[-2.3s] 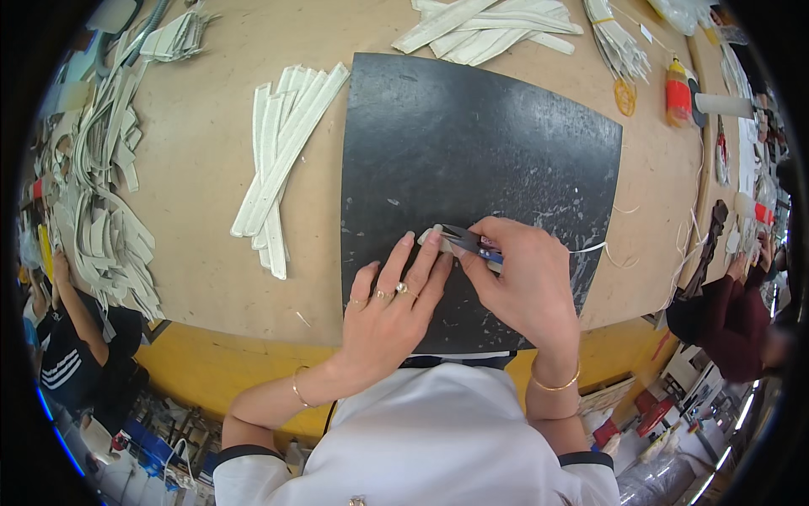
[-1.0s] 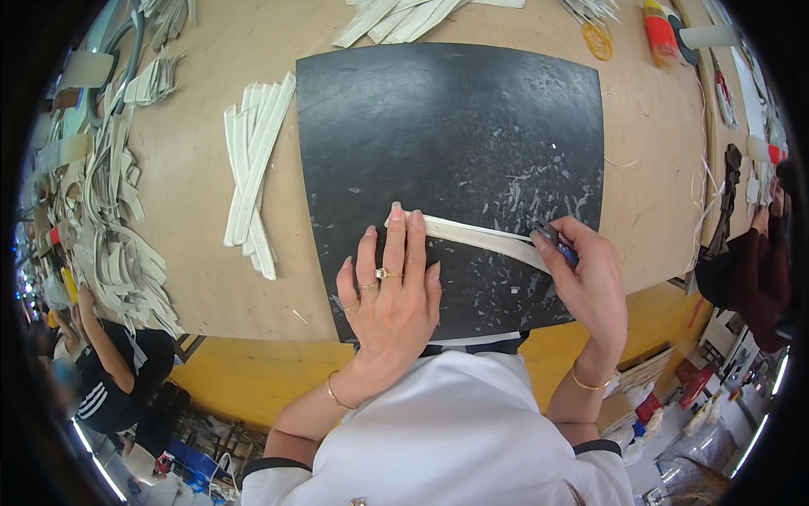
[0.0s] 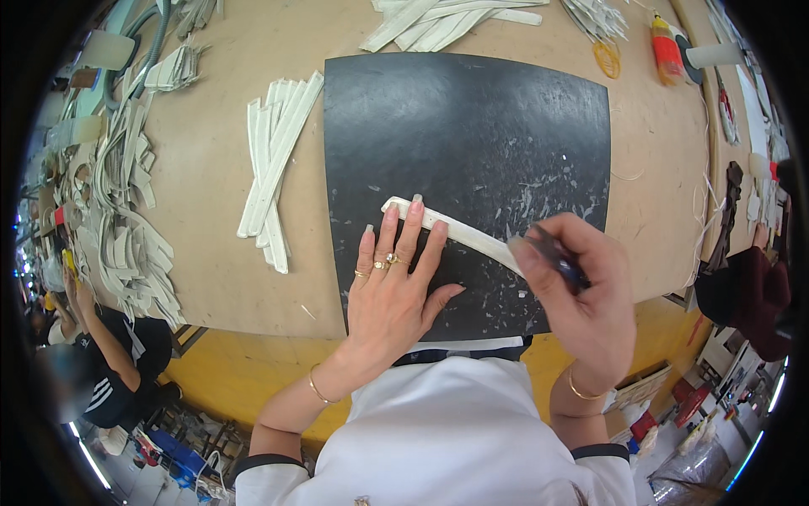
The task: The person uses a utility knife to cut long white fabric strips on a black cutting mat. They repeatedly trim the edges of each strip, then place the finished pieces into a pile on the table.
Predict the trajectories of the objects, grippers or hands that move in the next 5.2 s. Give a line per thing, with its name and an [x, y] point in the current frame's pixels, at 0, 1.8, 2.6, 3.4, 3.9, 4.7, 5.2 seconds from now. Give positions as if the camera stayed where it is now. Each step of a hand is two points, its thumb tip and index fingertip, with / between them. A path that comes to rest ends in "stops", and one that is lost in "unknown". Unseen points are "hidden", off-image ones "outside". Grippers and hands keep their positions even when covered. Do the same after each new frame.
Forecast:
blue thread snips: [559, 258] [631, 293] [525, 244] [492, 220] [553, 246] [541, 252] [534, 253]
white fabric strip: [460, 233] [448, 226] [446, 224] [447, 225] [450, 231] [442, 229] [441, 228]
thin white tape: [487, 235] [547, 253] [492, 232] [460, 216] [496, 232] [501, 237] [506, 239]
left hand: [454, 288]/[439, 224] [461, 292]/[440, 218] [469, 298]/[464, 231] [476, 294]/[464, 235] [477, 297]/[446, 224] [491, 295]/[481, 236] [487, 293]/[488, 236]
right hand: [518, 264]/[528, 259] [613, 283]/[620, 293] [510, 250]/[523, 232] [466, 222]/[500, 235] [526, 240]/[541, 252] [520, 249]/[533, 255] [519, 252]/[533, 256]

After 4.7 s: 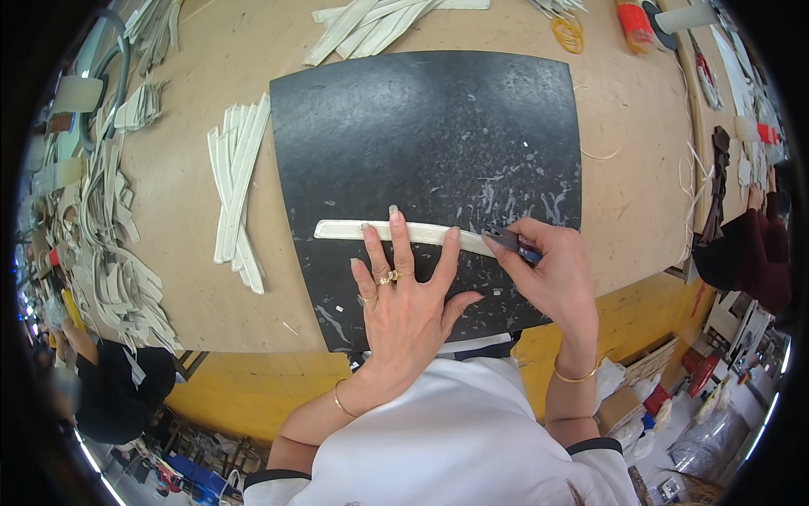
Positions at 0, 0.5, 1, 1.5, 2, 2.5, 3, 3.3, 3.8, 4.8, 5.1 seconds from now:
blue thread snips: [516, 245] [508, 247] [550, 259] [545, 260] [665, 190] [452, 192] [446, 191] [470, 214] [470, 197] [626, 165] [604, 142]
white fabric strip: [412, 233] [411, 232] [414, 231] [409, 232] [348, 200] [351, 206] [348, 211] [348, 212] [349, 215] [292, 206] [249, 159]
thin white tape: [473, 234] [478, 235] [509, 249] [508, 251] [512, 179] [513, 176] [512, 178] [514, 173] [514, 173] hidden hidden
left hand: [470, 293]/[451, 235] [467, 292]/[459, 235] [463, 291]/[469, 236] [479, 300]/[491, 247] [437, 241]/[420, 182] [431, 237]/[419, 177] [430, 239]/[422, 177] unknown
right hand: [493, 244]/[509, 249] [492, 248]/[508, 250] [527, 256]/[541, 264] [527, 259]/[540, 265] [631, 186]/[653, 166] [460, 217]/[463, 176] [455, 225]/[455, 175] [450, 224]/[448, 179] [454, 189]/[484, 141] [612, 154]/[621, 159] [593, 133]/[604, 133]

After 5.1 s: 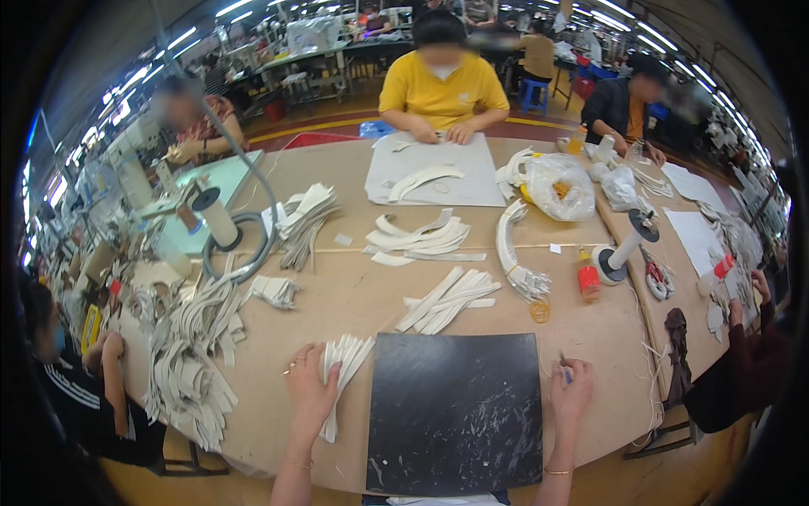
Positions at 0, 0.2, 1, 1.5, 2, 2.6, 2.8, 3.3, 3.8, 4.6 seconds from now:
blue thread snips: [565, 371] [533, 370] [519, 318] [510, 288] [613, 372] [517, 468] [575, 483] [624, 500] [607, 488] [621, 476]
white fabric strip: hidden hidden [396, 288] [426, 337] [471, 404] [458, 412] stops
thin white tape: hidden hidden hidden hidden [646, 379] [485, 448] [489, 451] [475, 488] [488, 481] [479, 482]
left hand: [340, 362]/[325, 346] [402, 329]/[395, 314] [402, 266]/[403, 264] [366, 321]/[371, 304] [468, 439]/[482, 425] [455, 417]/[474, 418] [374, 381]/[395, 379] [262, 362]/[278, 350] [244, 337]/[259, 321] [297, 371]/[313, 367]
right hand: [556, 367]/[566, 365] [525, 364]/[531, 360] [440, 285]/[444, 253] [509, 296]/[511, 283] [603, 380]/[610, 378] [499, 474]/[498, 472] [555, 491]/[551, 488] [610, 495]/[617, 497] [599, 486]/[605, 483] [615, 470]/[618, 476]

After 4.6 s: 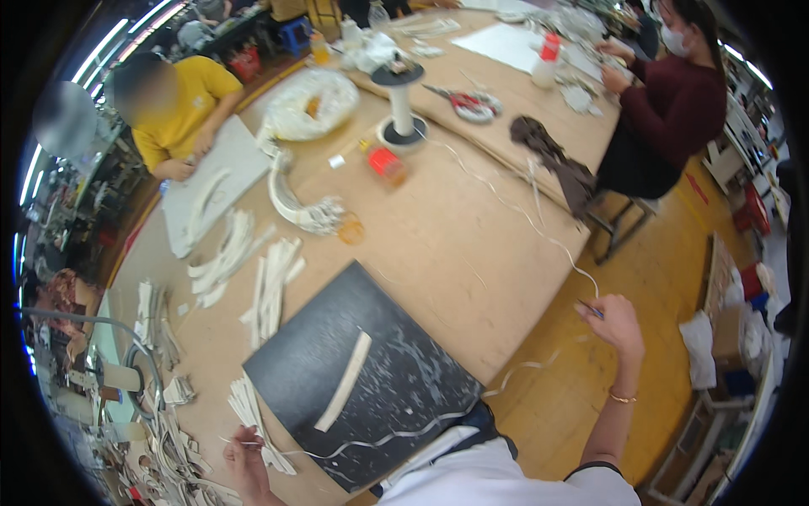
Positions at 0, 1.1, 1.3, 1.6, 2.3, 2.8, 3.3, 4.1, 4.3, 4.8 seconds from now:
blue thread snips: [592, 310] [441, 146] [463, 151] [545, 209] [517, 271] [490, 323] [402, 351] [397, 387] [396, 395] [394, 412]
white fabric strip: [346, 382] [346, 382] [346, 382] [346, 382] [346, 382] [346, 382] [346, 382] [346, 382] [359, 387] [371, 399]
thin white tape: [423, 430] [375, 437] [381, 433] [384, 431] [479, 388] [323, 466] [355, 438] [585, 362] [571, 358] [371, 436]
left hand: [229, 442]/[236, 428] [234, 460]/[240, 447] [232, 451]/[237, 438] [250, 442]/[259, 434] [444, 477]/[465, 461] [348, 503]/[357, 486] [392, 454]/[396, 434] [520, 389]/[479, 342] [436, 404]/[389, 373] [368, 448]/[368, 430]
right hand: [578, 309]/[588, 311] [442, 150]/[449, 153] [450, 159]/[459, 166] [534, 219]/[543, 227] [676, 309]/[680, 304] [475, 337]/[483, 318] [373, 368]/[367, 364] [614, 275]/[621, 275] [545, 338]/[555, 342] [383, 433]/[379, 430]

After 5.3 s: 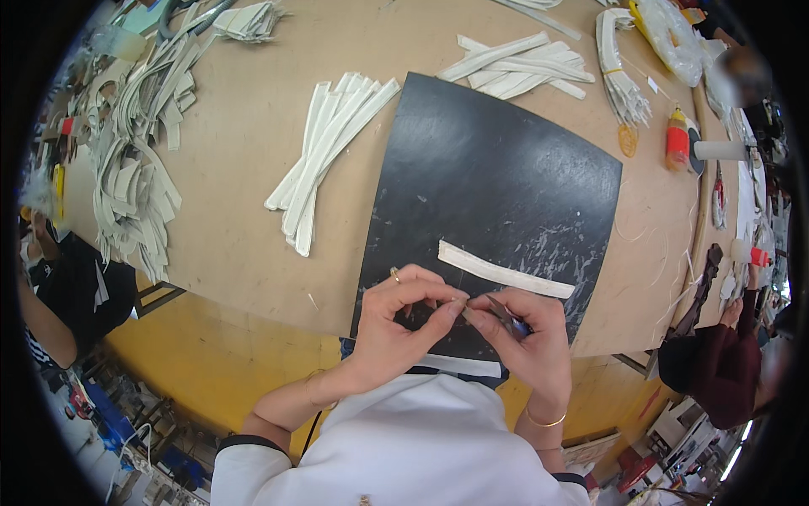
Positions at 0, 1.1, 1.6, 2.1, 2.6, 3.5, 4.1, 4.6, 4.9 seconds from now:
blue thread snips: [509, 319] [479, 262] [480, 263] [477, 262] [479, 260] [495, 275] [494, 268] [488, 271] [517, 280]
white fabric strip: [503, 275] [483, 272] [481, 271] [470, 268] [467, 267] [469, 278] [466, 270] [472, 271] [488, 279]
thin white tape: [466, 302] [452, 251] [451, 251] [451, 251] [450, 251] [459, 262] [456, 255] [462, 258] [482, 267]
left hand: [453, 308]/[459, 297] [435, 291]/[443, 263] [435, 290]/[443, 262] [435, 287]/[438, 252] [433, 286]/[440, 251] [426, 291]/[435, 255] [433, 290]/[430, 244] [452, 318]/[456, 263] [452, 311]/[460, 258]
right hand: [470, 320]/[473, 300] [469, 267]/[475, 263] [467, 265]/[475, 264] [467, 264]/[476, 261] [468, 262]/[480, 262] [483, 275]/[500, 284] [485, 270]/[500, 281] [480, 274]/[494, 274] [501, 279]/[512, 282]

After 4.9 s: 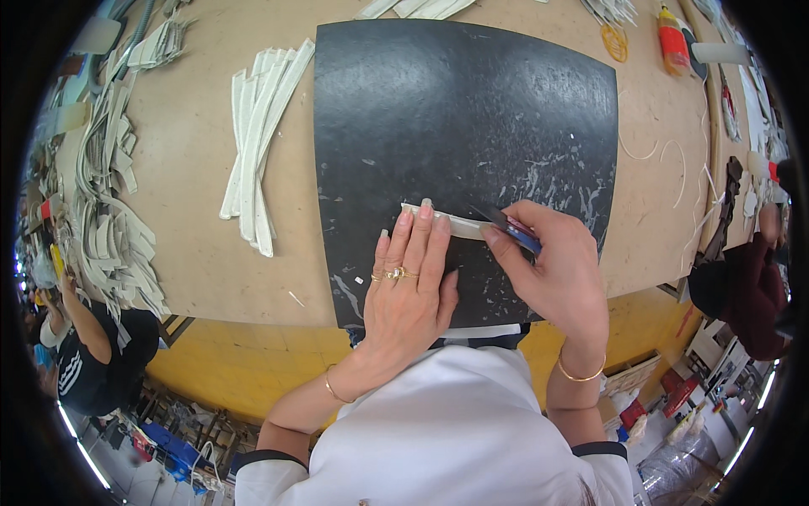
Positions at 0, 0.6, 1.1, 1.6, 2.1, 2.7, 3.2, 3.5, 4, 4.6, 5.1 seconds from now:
blue thread snips: [512, 229] [540, 240] [517, 242] [517, 238] [530, 241] [512, 232] [545, 238] [538, 240] [508, 235] [496, 237] [549, 231]
white fabric strip: [480, 231] [483, 231] [469, 232] [470, 232] [463, 232] [454, 225] [444, 228] [447, 227] [438, 221] stops
thin white tape: [468, 220] [481, 222] [471, 224] [471, 223] [462, 223] [467, 219] [488, 225] [493, 223] [468, 218] [465, 217] [496, 222]
left hand: [446, 275]/[439, 216] [438, 270]/[441, 217] [433, 274]/[450, 226] [438, 275]/[446, 222] [476, 284]/[481, 232] [453, 282]/[449, 216] [467, 288]/[461, 225] [484, 295]/[475, 226] [469, 289]/[443, 217] [470, 287]/[445, 217] [478, 291]/[449, 219]
right hand: [492, 231]/[507, 232] [519, 238]/[529, 243] [492, 239]/[508, 237] [497, 233]/[507, 233] [512, 239]/[525, 246] [496, 234]/[509, 230] [524, 234]/[534, 238] [516, 233]/[535, 233] [490, 233]/[506, 233] [485, 242]/[500, 239] [529, 226]/[545, 233]

